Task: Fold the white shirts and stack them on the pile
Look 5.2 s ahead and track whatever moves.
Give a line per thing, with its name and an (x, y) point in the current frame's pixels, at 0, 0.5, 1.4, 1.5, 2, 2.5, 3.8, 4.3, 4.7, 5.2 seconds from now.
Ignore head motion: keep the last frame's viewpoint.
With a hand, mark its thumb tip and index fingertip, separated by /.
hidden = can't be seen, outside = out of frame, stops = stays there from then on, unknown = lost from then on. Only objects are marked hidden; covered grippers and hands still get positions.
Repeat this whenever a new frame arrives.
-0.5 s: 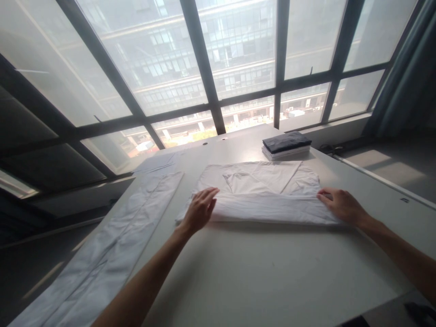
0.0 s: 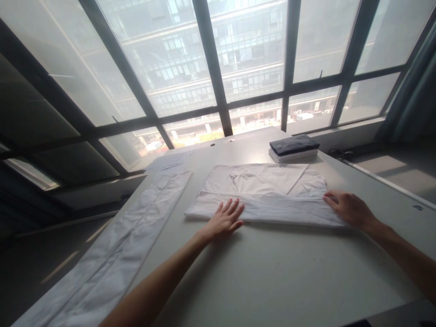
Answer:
white shirt: (266, 195) (265, 195) (260, 200) (260, 200) (260, 200) (260, 200) (260, 200) (260, 200) (245, 208) (246, 208)
left hand: (243, 224)/(245, 206) (235, 218)/(229, 202) (245, 225)/(245, 208) (242, 225)/(241, 207) (202, 209)/(201, 199) (196, 240)/(193, 224) (195, 233)/(194, 218) (186, 229)/(182, 235) (180, 229)/(180, 235) (181, 230)/(179, 231)
right hand: (325, 197)/(324, 197) (325, 198)/(325, 198) (269, 220)/(267, 204) (280, 217)/(278, 201) (295, 212)/(292, 198) (296, 215)/(287, 201) (296, 205)/(290, 193) (306, 200)/(299, 195) (307, 198)/(300, 189) (309, 198)/(308, 200)

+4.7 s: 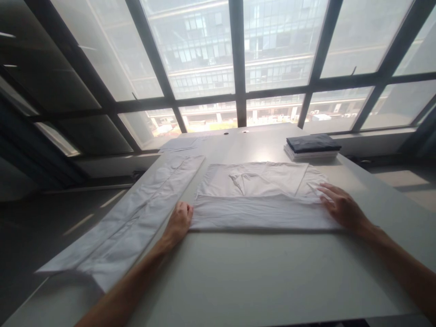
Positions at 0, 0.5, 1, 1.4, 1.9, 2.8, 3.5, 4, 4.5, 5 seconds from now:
white shirt: (262, 195) (261, 196) (260, 197) (259, 196) (262, 200) (262, 200) (262, 200) (257, 203) (257, 202) (260, 212)
left hand: (191, 207)/(191, 213) (191, 208)/(189, 209) (188, 209)/(187, 205) (214, 218)/(216, 204) (213, 218)/(214, 204) (205, 222)/(201, 205) (208, 195)/(204, 181) (207, 169)/(210, 162) (202, 158)/(202, 158) (194, 193)/(199, 193)
right hand: (321, 197)/(314, 188) (322, 198)/(321, 200) (319, 200)/(319, 200) (319, 198)/(322, 202) (314, 195)/(310, 186) (318, 210)/(314, 196) (304, 179)/(302, 171) (294, 168)/(290, 167) (303, 160)/(301, 162) (314, 186)/(311, 189)

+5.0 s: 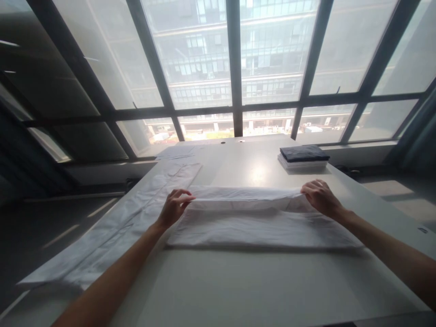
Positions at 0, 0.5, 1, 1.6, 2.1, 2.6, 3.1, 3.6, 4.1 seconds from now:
left hand: (191, 200)/(196, 200) (193, 212)/(197, 214) (227, 192)/(229, 184) (232, 198)/(231, 188) (233, 219)/(235, 198) (232, 206)/(236, 202) (234, 198)/(234, 199) (237, 206)/(233, 193) (191, 227)/(202, 216)
right hand: (306, 193)/(303, 196) (307, 197)/(305, 200) (290, 187)/(282, 185) (267, 193)/(265, 186) (266, 204)/(263, 200) (264, 201)/(263, 204) (265, 208)/(268, 211) (267, 195)/(263, 194) (294, 208)/(288, 198)

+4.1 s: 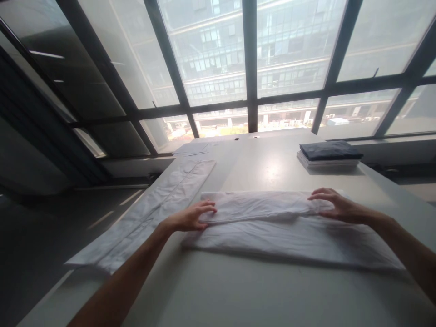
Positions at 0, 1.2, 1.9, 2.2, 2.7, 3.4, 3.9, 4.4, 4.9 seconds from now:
white shirt: (276, 227) (272, 216) (273, 215) (273, 215) (273, 215) (270, 219) (273, 212) (274, 222) (275, 222)
left hand: (205, 225)/(216, 215) (240, 197)/(245, 196) (244, 200)/(250, 202) (248, 197)/(254, 189) (250, 198)/(250, 185) unknown
right hand: (316, 214)/(309, 202) (272, 196)/(267, 192) (269, 197)/(261, 200) (262, 201)/(254, 196) (273, 186)/(267, 182) (306, 177)/(302, 176) (318, 172)/(318, 173) (334, 208)/(327, 211) (317, 202)/(313, 200)

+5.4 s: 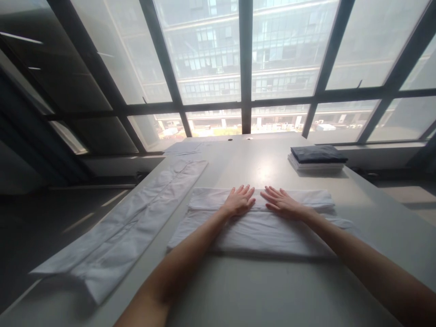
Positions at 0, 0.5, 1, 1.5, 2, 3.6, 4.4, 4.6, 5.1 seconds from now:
left hand: (254, 199)/(254, 189) (256, 199)/(254, 188) (207, 199)/(207, 191) (201, 187)/(201, 182) (227, 209)/(224, 198) (223, 207)/(228, 198) (232, 203)/(233, 193) (264, 203)/(265, 193) (290, 181)/(291, 183)
right hand: (265, 205)/(260, 194) (260, 198)/(260, 188) (287, 197)/(288, 188) (294, 195)/(294, 188) (305, 194)/(304, 188) (334, 191)/(338, 198) (332, 202)/(329, 202) (328, 196)/(324, 195) (306, 188)/(302, 188)

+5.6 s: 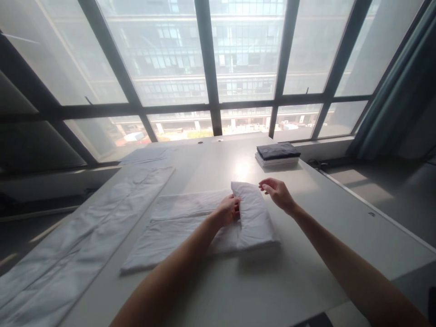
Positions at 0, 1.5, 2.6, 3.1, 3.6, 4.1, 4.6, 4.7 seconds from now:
left hand: (244, 200)/(244, 196) (240, 206)/(241, 193) (235, 197)/(236, 187) (238, 201)/(236, 192) (237, 200)/(236, 193) (270, 244)/(280, 235) (274, 268)/(283, 241) (274, 269)/(282, 242)
right hand: (262, 185)/(259, 186) (239, 211)/(238, 197) (250, 199)/(249, 189) (252, 199)/(251, 192) (242, 208)/(243, 195) (257, 192)/(251, 186) (249, 194)/(248, 186) (245, 192)/(246, 184)

